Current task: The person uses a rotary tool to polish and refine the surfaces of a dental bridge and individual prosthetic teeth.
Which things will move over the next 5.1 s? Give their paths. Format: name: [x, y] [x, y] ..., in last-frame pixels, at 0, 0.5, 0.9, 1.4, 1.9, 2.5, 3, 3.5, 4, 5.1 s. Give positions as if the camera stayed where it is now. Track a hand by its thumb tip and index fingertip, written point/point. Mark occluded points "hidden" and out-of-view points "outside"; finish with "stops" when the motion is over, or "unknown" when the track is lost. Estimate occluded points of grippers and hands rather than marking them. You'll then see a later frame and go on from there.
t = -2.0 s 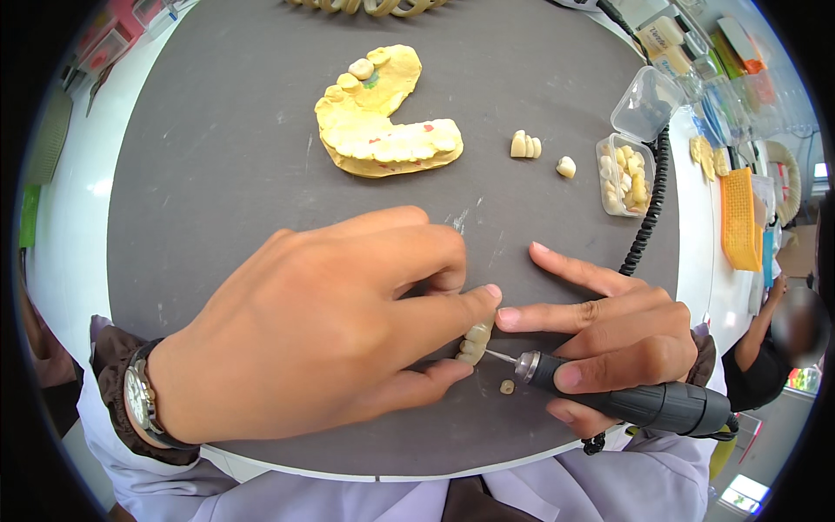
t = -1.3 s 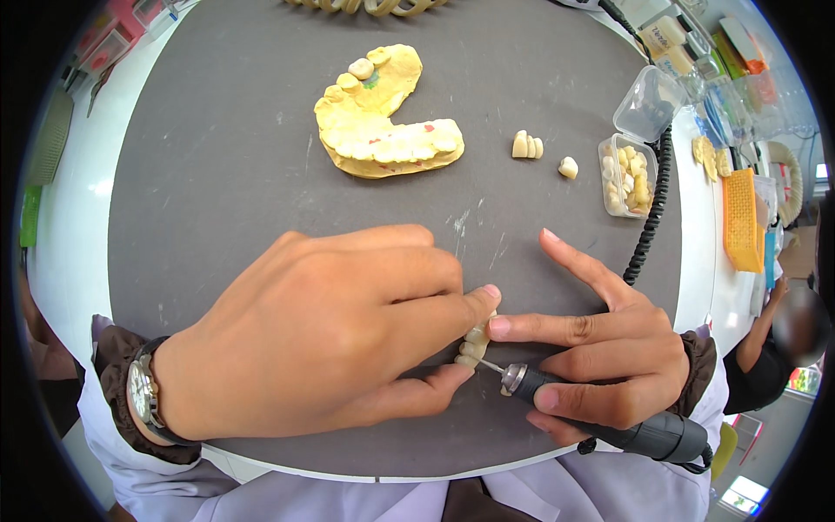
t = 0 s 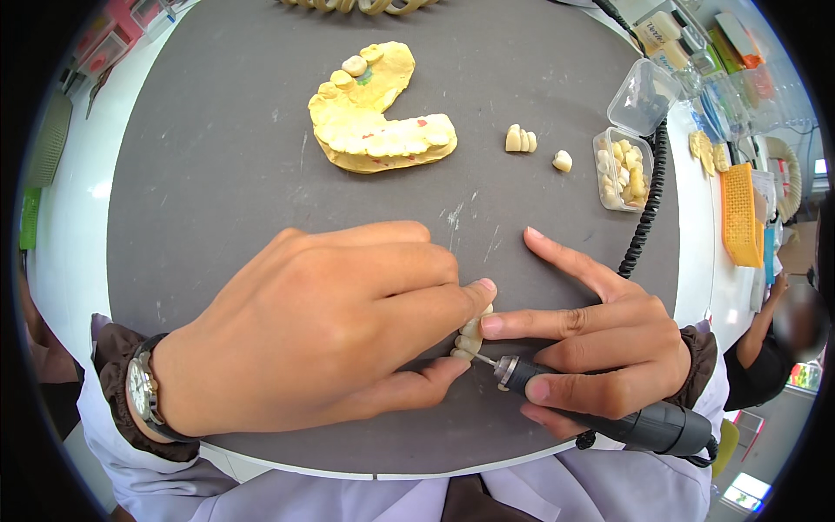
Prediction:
black rotary tool handpiece: [611, 412] [612, 408] [610, 411] [617, 401] [619, 393] [625, 389] [619, 391] [625, 391] [613, 410] [613, 412]
right hand: [525, 394]/[539, 393] [525, 400]/[546, 390] [523, 398]/[540, 393] [528, 397]/[544, 383] [525, 398]/[548, 379] [533, 400]/[555, 375] [526, 395]/[547, 376] [531, 394]/[552, 374] [531, 392]/[549, 382] [532, 402]/[548, 393]

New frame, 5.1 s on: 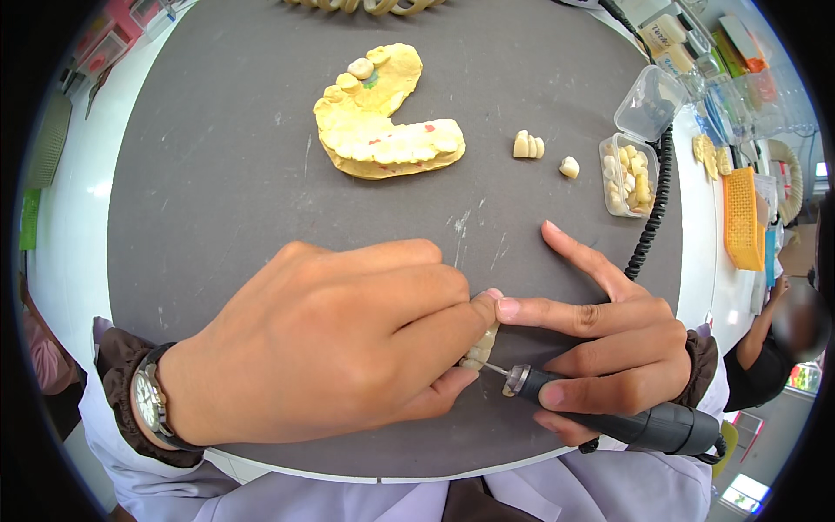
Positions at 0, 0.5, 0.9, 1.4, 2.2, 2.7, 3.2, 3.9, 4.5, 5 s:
black rotary tool handpiece: [616, 416] [624, 407] [629, 408] [630, 406] [622, 398] [627, 410] [637, 399] [681, 350] [669, 356] [677, 340]
left hand: [432, 361]/[497, 306] [429, 361]/[490, 308] [424, 360]/[479, 312] [421, 360]/[478, 310] [426, 354]/[487, 308] [433, 351]/[491, 308] [441, 360]/[490, 305] [453, 345]/[483, 308] [456, 331]/[476, 308] [451, 335]/[480, 297]
right hand: [536, 405]/[554, 398] [535, 410]/[552, 393] [534, 413]/[550, 395] [534, 414]/[559, 395] [532, 399]/[557, 382] [541, 417]/[561, 400] [550, 402]/[577, 378] [622, 284]/[669, 259] [600, 294]/[649, 276] [609, 284]/[654, 250]

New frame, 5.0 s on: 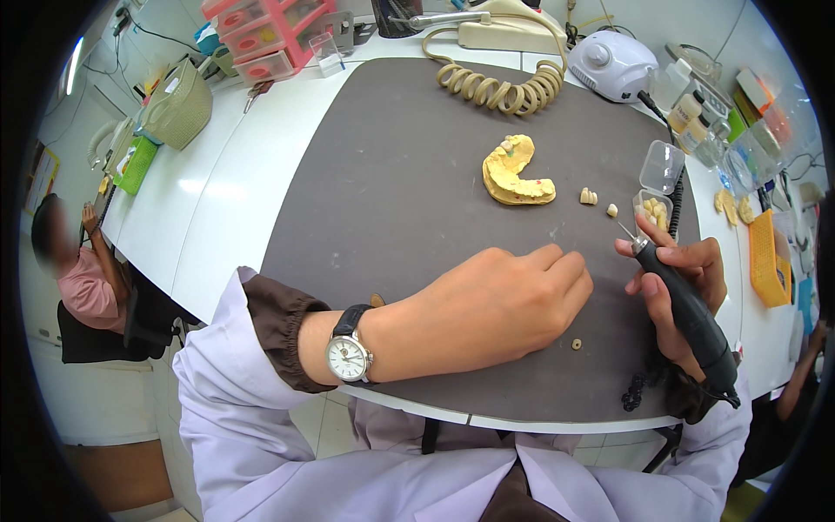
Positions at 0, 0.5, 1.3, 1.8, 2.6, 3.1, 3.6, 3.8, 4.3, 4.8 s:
black rotary tool handpiece: [689, 315] [687, 309] [689, 304] [690, 302] [687, 296] [683, 304] [684, 295] [686, 295] stops
right hand: [637, 280]/[662, 252] [643, 276]/[660, 249] [643, 276]/[657, 249] [647, 273]/[658, 243] [640, 277]/[653, 247] [627, 287]/[640, 257] [633, 276]/[647, 249] [636, 274]/[650, 248] [644, 270]/[655, 245] [648, 265]/[659, 237]

